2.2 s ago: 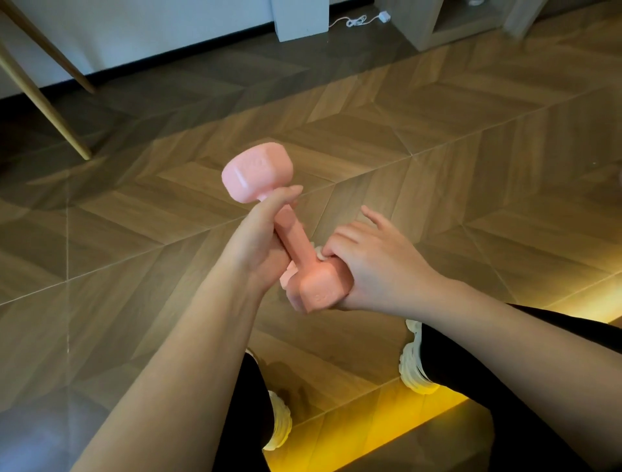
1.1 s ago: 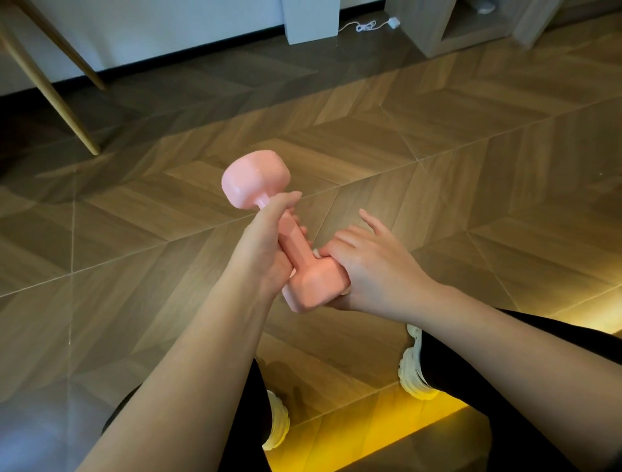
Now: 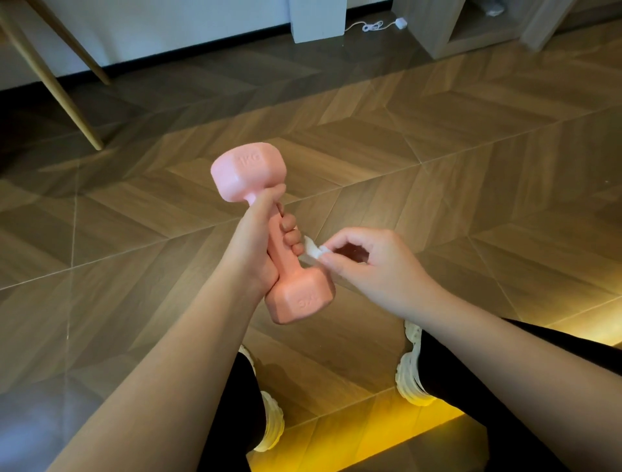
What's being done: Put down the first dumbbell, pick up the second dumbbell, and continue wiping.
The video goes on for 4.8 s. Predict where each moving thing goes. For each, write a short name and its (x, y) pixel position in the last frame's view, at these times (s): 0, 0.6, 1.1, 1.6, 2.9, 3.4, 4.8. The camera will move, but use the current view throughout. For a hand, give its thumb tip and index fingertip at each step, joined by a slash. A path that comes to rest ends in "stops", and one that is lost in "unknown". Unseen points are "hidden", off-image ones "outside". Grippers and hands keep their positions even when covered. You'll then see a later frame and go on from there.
pink dumbbell: (276, 236) (309, 240) (301, 237) (306, 242) (304, 244) (311, 253) (312, 253)
white wet wipe: (313, 249) (390, 172) (338, 185) (331, 174) (351, 212) (329, 199) hidden
left hand: (287, 187)/(281, 210) (336, 217)/(324, 239) (327, 213)/(319, 236) (341, 227)/(328, 235) (337, 225)/(323, 241) (345, 238)/(330, 252) (362, 262)/(339, 242)
right hand: (322, 258)/(320, 260) (415, 170)/(404, 152) (366, 209)/(340, 189) (359, 201)/(335, 169) (365, 214)/(335, 188) (356, 206)/(324, 186) (349, 225)/(333, 239)

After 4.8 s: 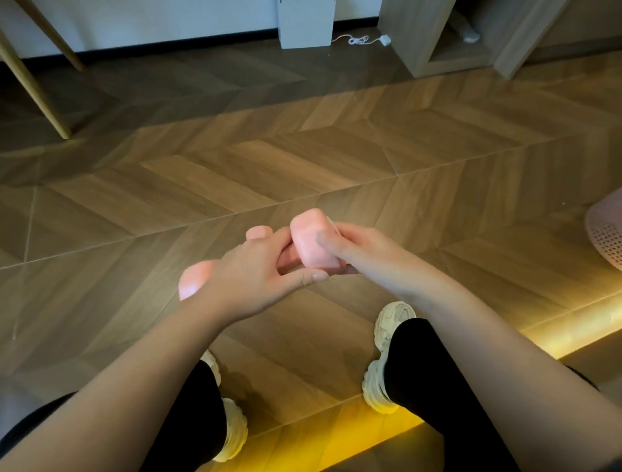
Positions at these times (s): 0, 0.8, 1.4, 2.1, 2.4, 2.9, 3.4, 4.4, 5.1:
pink dumbbell: (277, 258) (244, 229) (222, 214) (227, 217) (231, 217) (230, 224) (238, 225) (235, 215) (232, 211)
white wet wipe: hidden (328, 256) (296, 222) (286, 221) (289, 228) (316, 218) (329, 219) (297, 238) (300, 232)
left hand: (326, 270)/(307, 248) (240, 190)/(247, 206) (229, 179)/(219, 198) (232, 183)/(218, 203) (239, 185)/(224, 206) (238, 191)/(224, 207) (250, 194)/(234, 209) (246, 182)/(230, 201) (243, 172)/(232, 189)
right hand: (314, 232)/(301, 245) (300, 223)/(300, 241) (298, 219)/(295, 195) (283, 216)/(272, 225) (285, 224)/(275, 232) (318, 223)/(314, 215) (336, 228)/(322, 216) (281, 240)/(273, 233) (290, 223)/(277, 224)

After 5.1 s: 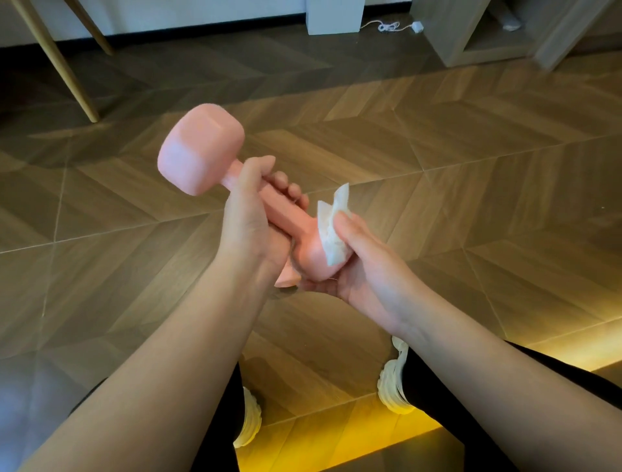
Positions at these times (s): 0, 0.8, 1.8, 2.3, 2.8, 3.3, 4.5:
pink dumbbell: (265, 201) (261, 208) (259, 206) (256, 208) (250, 216) (258, 212) (263, 213)
white wet wipe: (333, 227) (331, 246) (338, 236) (325, 250) (322, 247) (324, 231) (321, 246)
left hand: (278, 161)/(267, 178) (265, 165)/(256, 187) (265, 164)/(258, 185) (259, 163)/(252, 184) (246, 170)/(241, 193) (260, 171)/(253, 194) (270, 166)/(262, 190)
right hand: (327, 217)/(308, 217) (318, 240)/(302, 227) (331, 219)/(296, 239) (314, 249)/(300, 230) (313, 246)/(305, 219) (315, 220)/(302, 227) (313, 236)/(298, 233)

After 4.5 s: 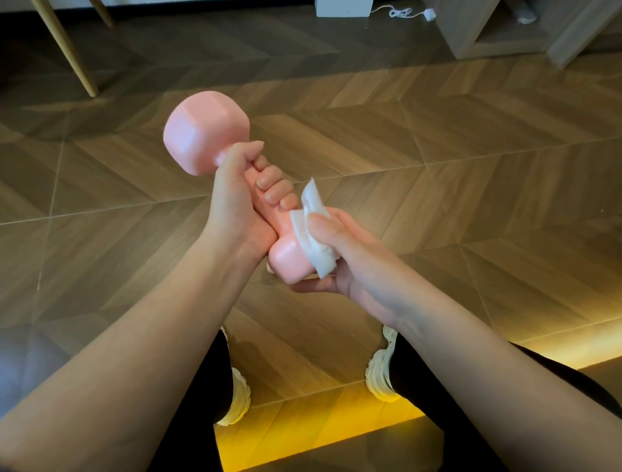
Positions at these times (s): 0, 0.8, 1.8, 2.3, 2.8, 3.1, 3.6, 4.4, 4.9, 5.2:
white wet wipe: (314, 231) (321, 227) (333, 214) (308, 228) (325, 216) (326, 228) (329, 222) (318, 200) (329, 196) (316, 200)
left hand: (266, 147)/(257, 171) (261, 153)/(252, 173) (259, 150)/(250, 172) (251, 159)/(241, 178) (263, 164)/(252, 180) (265, 166)/(255, 182) (271, 167)/(259, 183) (258, 152)/(249, 174) (262, 150)/(253, 170) (259, 148)/(250, 169)
right hand: (305, 220)/(292, 217) (321, 213)/(313, 208) (322, 196)/(300, 208) (305, 213)/(299, 208) (321, 197)/(306, 207) (320, 209)/(304, 206) (306, 209)/(314, 208) (319, 185)/(309, 192) (327, 177)/(312, 185) (320, 184)/(313, 185)

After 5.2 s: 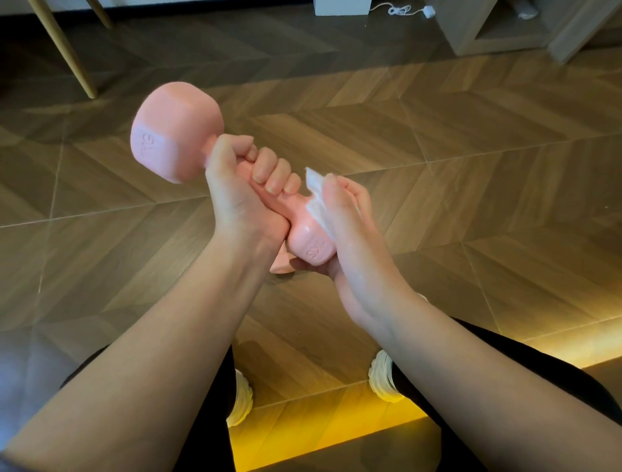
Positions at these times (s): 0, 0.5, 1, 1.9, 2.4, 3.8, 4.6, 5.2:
pink dumbbell: (250, 183) (254, 189) (250, 186) (252, 185) (246, 186) (242, 197) (263, 216) (266, 219)
white wet wipe: (317, 198) (317, 204) (319, 211) (317, 200) (304, 223) (305, 232) (295, 252) (296, 254)
left hand: (258, 146)/(249, 167) (261, 152)/(251, 174) (256, 152)/(244, 171) (261, 144)/(252, 166) (251, 150)/(239, 168) (258, 167)/(240, 182) (284, 193)/(269, 206) (288, 194)/(265, 207)
right hand: (320, 182)/(314, 183) (315, 184)/(316, 189) (300, 202)/(310, 189) (313, 177)/(301, 192) (298, 234)/(296, 196) (325, 245)/(305, 210) (301, 309)/(289, 258) (294, 311)/(288, 269)

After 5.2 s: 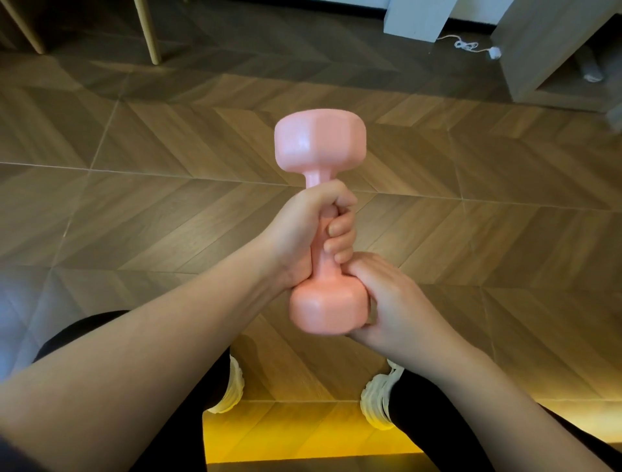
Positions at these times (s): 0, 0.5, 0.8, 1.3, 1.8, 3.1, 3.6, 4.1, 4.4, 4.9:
pink dumbbell: (325, 224) (323, 223) (329, 221) (328, 218) (326, 220) (329, 218) (322, 213) (330, 212) (335, 222) (302, 214)
white wet wipe: (341, 264) (342, 266) (347, 262) (352, 261) hidden (347, 254) (346, 249) (353, 255) (350, 264) (336, 256)
left hand: (354, 206)/(333, 214) (360, 184)/(340, 200) (365, 183)/(346, 200) (363, 181)/(341, 193) (363, 191)/(344, 199) (365, 194)/(349, 200) (353, 179)/(334, 191) (360, 182)/(340, 194) (370, 188)/(352, 204) (331, 173)/(311, 190)
right hand: (327, 320)/(331, 277) (330, 319)/(341, 273) (331, 318)/(342, 273) (324, 309)/(350, 267) (329, 311)/(342, 271) (333, 304)/(348, 262) (335, 300)/(348, 255) (339, 296)/(351, 262) (335, 308)/(351, 273) (315, 313)/(333, 262)

